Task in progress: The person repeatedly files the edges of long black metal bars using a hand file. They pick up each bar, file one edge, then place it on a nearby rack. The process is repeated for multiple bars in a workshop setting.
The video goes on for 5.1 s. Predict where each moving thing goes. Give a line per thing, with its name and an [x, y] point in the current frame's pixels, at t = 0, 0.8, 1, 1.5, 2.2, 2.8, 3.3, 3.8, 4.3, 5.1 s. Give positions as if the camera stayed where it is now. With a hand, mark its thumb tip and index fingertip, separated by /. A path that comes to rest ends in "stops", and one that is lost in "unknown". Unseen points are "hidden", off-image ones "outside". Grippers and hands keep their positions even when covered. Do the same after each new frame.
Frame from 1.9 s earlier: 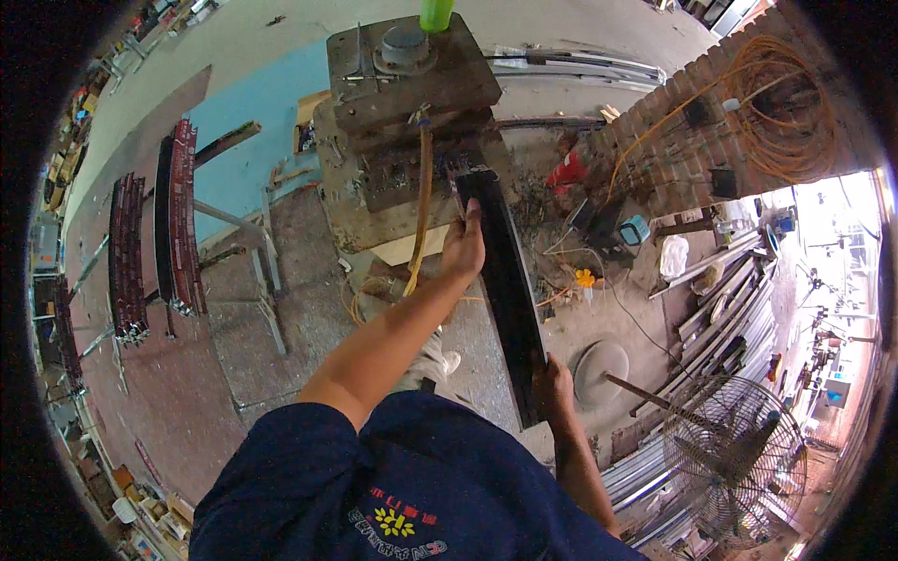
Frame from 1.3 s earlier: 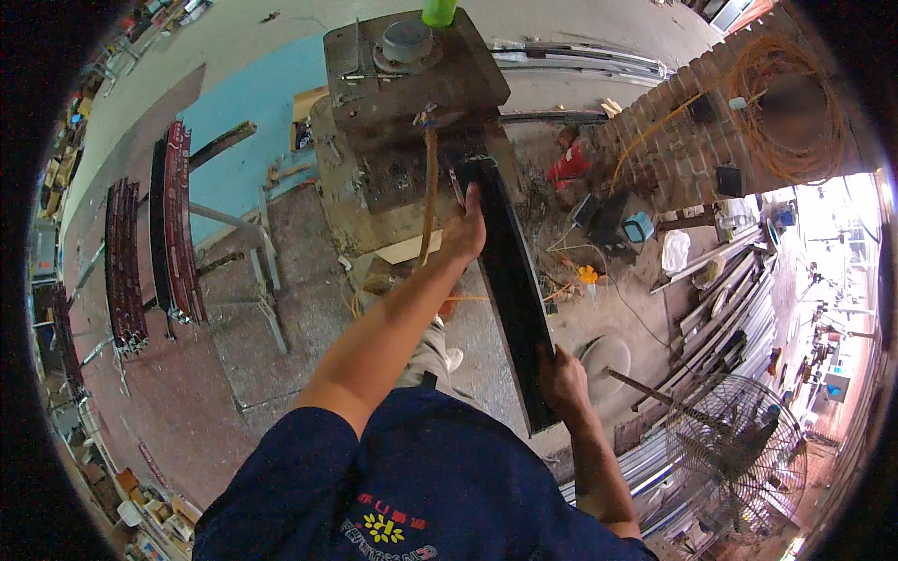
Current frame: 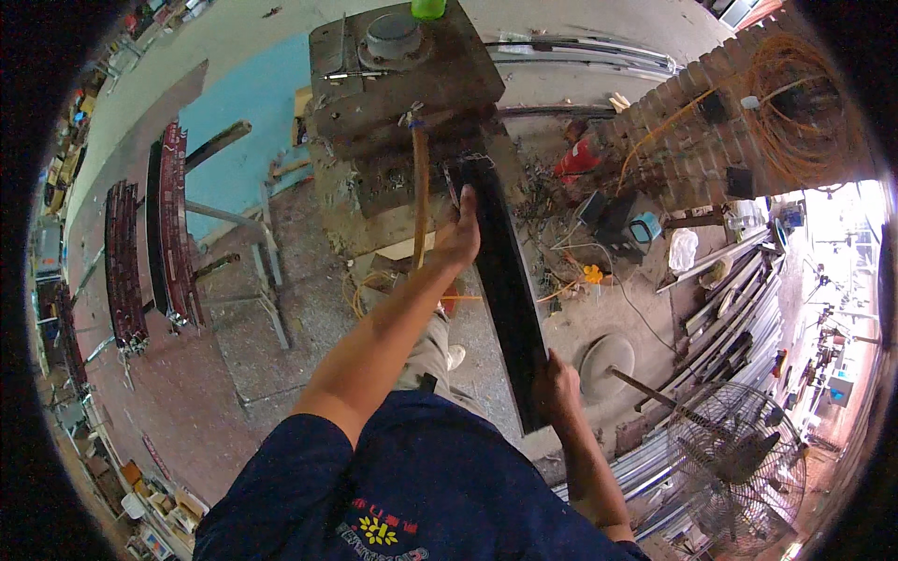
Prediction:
long black metal bar: [507, 288] [517, 370] [496, 410] [303, 413] [167, 218] [172, 221] [159, 229] [151, 232] stops
long black metal bar: hidden hidden hidden hidden [123, 268] [123, 268] [123, 268] [121, 260] [105, 263] [263, 393]
left hand: [468, 190]/[459, 195] [491, 360]/[473, 359] [484, 428]/[476, 409] [280, 408]/[278, 387] [169, 225]/[166, 216] [173, 228]/[169, 219] [159, 237]/[156, 227] [129, 277]/[103, 281] [113, 288]/[94, 282] [205, 409]/[218, 389]
right hand: [538, 358]/[543, 360] [555, 411]/[560, 408] [551, 425]/[556, 421] [386, 391]/[385, 366] [353, 375]/[358, 366] [370, 385]/[380, 378] [379, 385]/[388, 380] [377, 380]/[387, 372] [376, 377]/[384, 368] [278, 404]/[305, 387]

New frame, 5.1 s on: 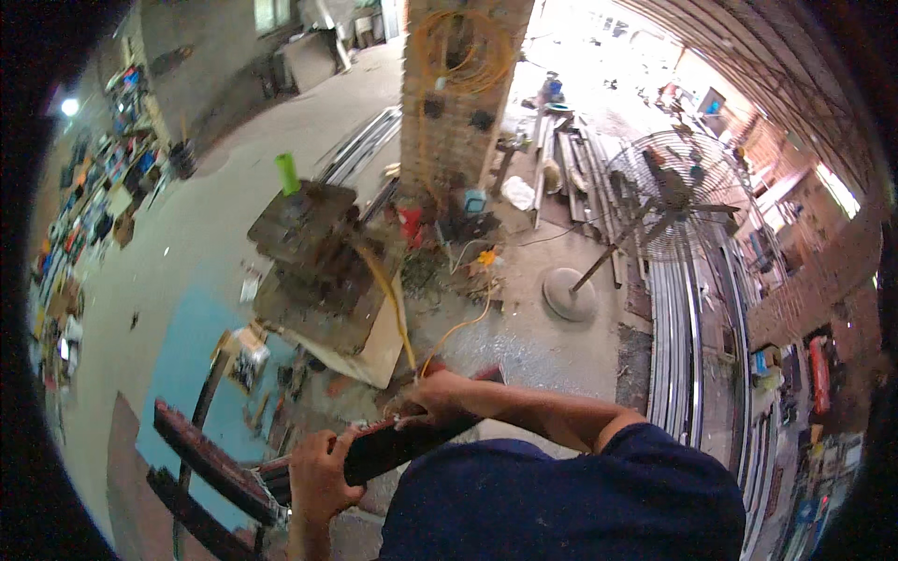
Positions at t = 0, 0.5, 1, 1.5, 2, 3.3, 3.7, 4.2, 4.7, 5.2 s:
long black metal bar: [386, 440] [506, 378] [611, 427] [607, 432] [590, 422] [440, 295] [435, 292] [437, 294] [434, 296] [431, 309]
left hand: [357, 484]/[352, 432] [499, 378]/[503, 345] [434, 484]/[418, 478] [416, 431]/[412, 430] [413, 373]/[409, 375] [373, 261]/[361, 281] [374, 263]/[359, 279] [373, 270]/[362, 289] [370, 264]/[359, 279] [389, 279]/[382, 296]
right hand: [399, 425]/[404, 409] [549, 382]/[549, 388] [612, 412]/[617, 418] [609, 425]/[609, 430] [592, 409]/[606, 422] [463, 281]/[469, 295] [464, 282]/[471, 292] [465, 281]/[474, 290] [462, 280]/[471, 293] [462, 308]/[459, 311]

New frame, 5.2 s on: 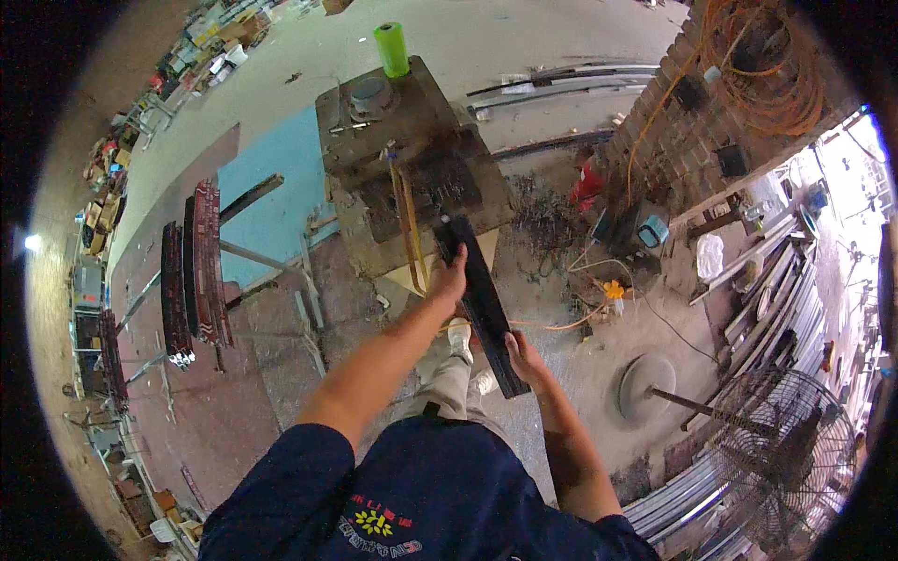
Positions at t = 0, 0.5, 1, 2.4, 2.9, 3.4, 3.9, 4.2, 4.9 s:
long black metal bar: [484, 306] [658, 320] [585, 333] [508, 297] [507, 295] [508, 298] [496, 285] [519, 321] [350, 373]
left hand: [460, 246]/[446, 252] [631, 336]/[624, 305] [522, 284]/[548, 292] [461, 216]/[461, 225] [462, 220]/[463, 231] [461, 218]/[463, 225] [461, 225]/[456, 226] [496, 273]/[481, 295] [322, 375]/[320, 368]
right hand: [508, 336]/[508, 332] [616, 340]/[626, 323] [611, 372]/[592, 361] [549, 381]/[555, 389] [553, 401]/[558, 397] [551, 386]/[557, 393] [522, 342]/[532, 345] [548, 373]/[548, 371] [410, 351]/[410, 331]

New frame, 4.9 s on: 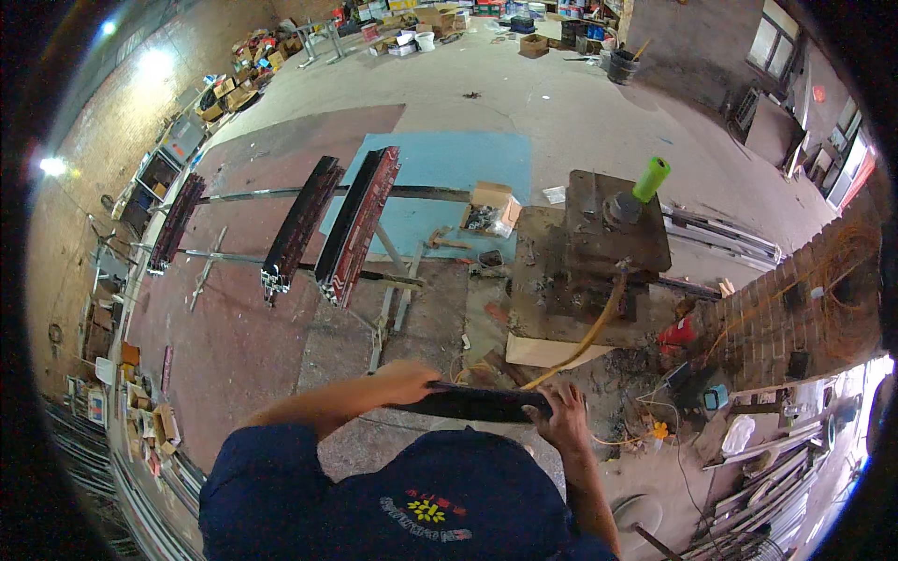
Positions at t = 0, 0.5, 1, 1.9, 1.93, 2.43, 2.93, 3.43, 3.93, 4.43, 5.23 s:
long black metal bar: [466, 403] [403, 257] [401, 229] [394, 224] stops
long black metal bar: [297, 220] [297, 220] [297, 220] [299, 218] [301, 218] [283, 195] [444, 324] [552, 481] outside outside [590, 435]
left hand: [438, 391]/[434, 383] [385, 278]/[379, 279] [384, 262]/[379, 241] [300, 246]/[274, 232] [302, 246]/[277, 232] [281, 225]/[264, 203] [381, 294]/[414, 264] [519, 459]/[567, 453] [442, 391]/[432, 382] [484, 419]/[476, 404] [616, 378]/[597, 372]
right hand: [533, 411]/[542, 396] [526, 426]/[531, 419] [536, 433]/[542, 429] [515, 418]/[517, 415] [516, 419]/[518, 417] [497, 394]/[502, 395] [475, 353]/[503, 330] [547, 509]/[539, 512] outside outside [603, 472]/[603, 468]

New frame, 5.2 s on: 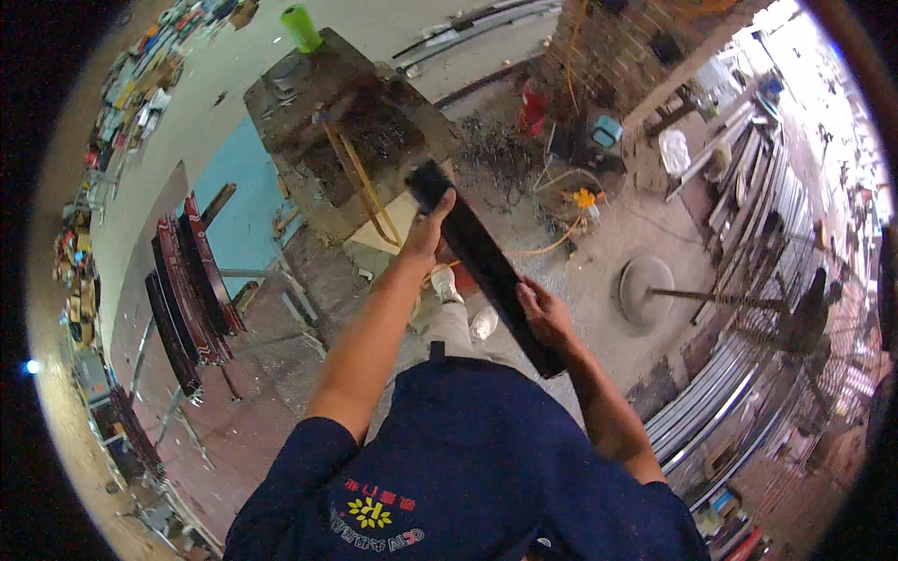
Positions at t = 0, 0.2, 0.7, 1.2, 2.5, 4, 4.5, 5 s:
long black metal bar: [484, 266] [462, 250] [452, 239] [453, 231] [455, 230] [560, 222] [586, 249] [511, 250]
left hand: [446, 199]/[439, 207] [412, 171]/[402, 186] [406, 169]/[388, 179] [402, 163]/[389, 177] [406, 168]/[392, 194] [556, 233]/[555, 216] [498, 203]/[519, 209] [471, 193]/[465, 203]
right hand: [524, 291]/[528, 284] [499, 275]/[497, 272] [497, 267]/[494, 271] [498, 258]/[497, 267] [504, 271]/[504, 272] [537, 256]/[551, 244] [596, 261]/[581, 245] [556, 303]/[564, 295]

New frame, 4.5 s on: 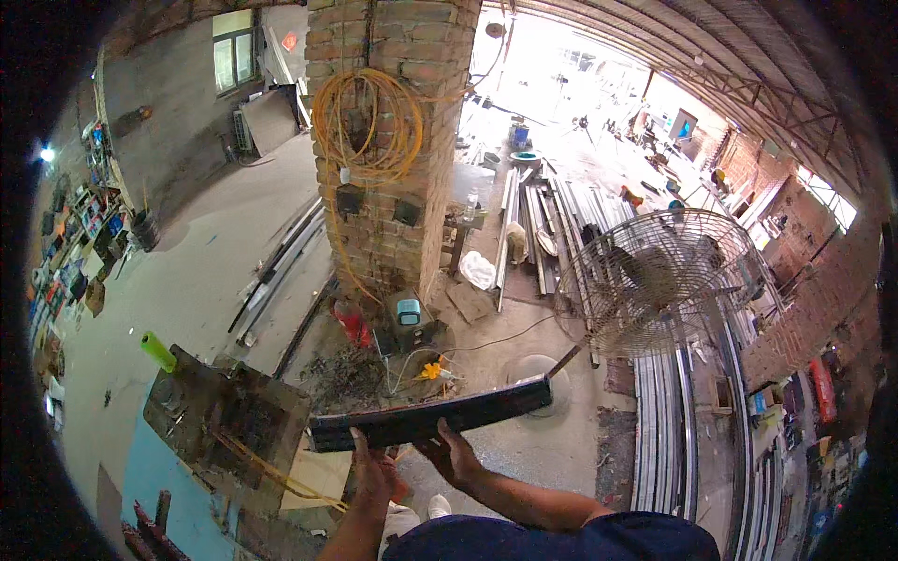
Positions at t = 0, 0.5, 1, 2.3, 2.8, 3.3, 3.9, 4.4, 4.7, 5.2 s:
long black metal bar: [432, 418] [389, 454] [362, 457] [349, 450] [352, 449] [344, 442] [430, 495] outside outside outside
left hand: [354, 430]/[372, 424] [333, 435]/[338, 441] [283, 433]/[299, 445] [277, 429]/[290, 442] [277, 428]/[288, 439] [287, 422]/[292, 432] [412, 505]/[394, 498] outside outside outside
right hand: [442, 422]/[427, 418] [448, 464]/[450, 455] [421, 469]/[427, 463] [427, 467]/[427, 459] [426, 464]/[423, 454] [392, 458]/[397, 456] [479, 471]/[490, 464] [361, 515]/[351, 509] [388, 505]/[384, 501] [393, 507]/[390, 503]

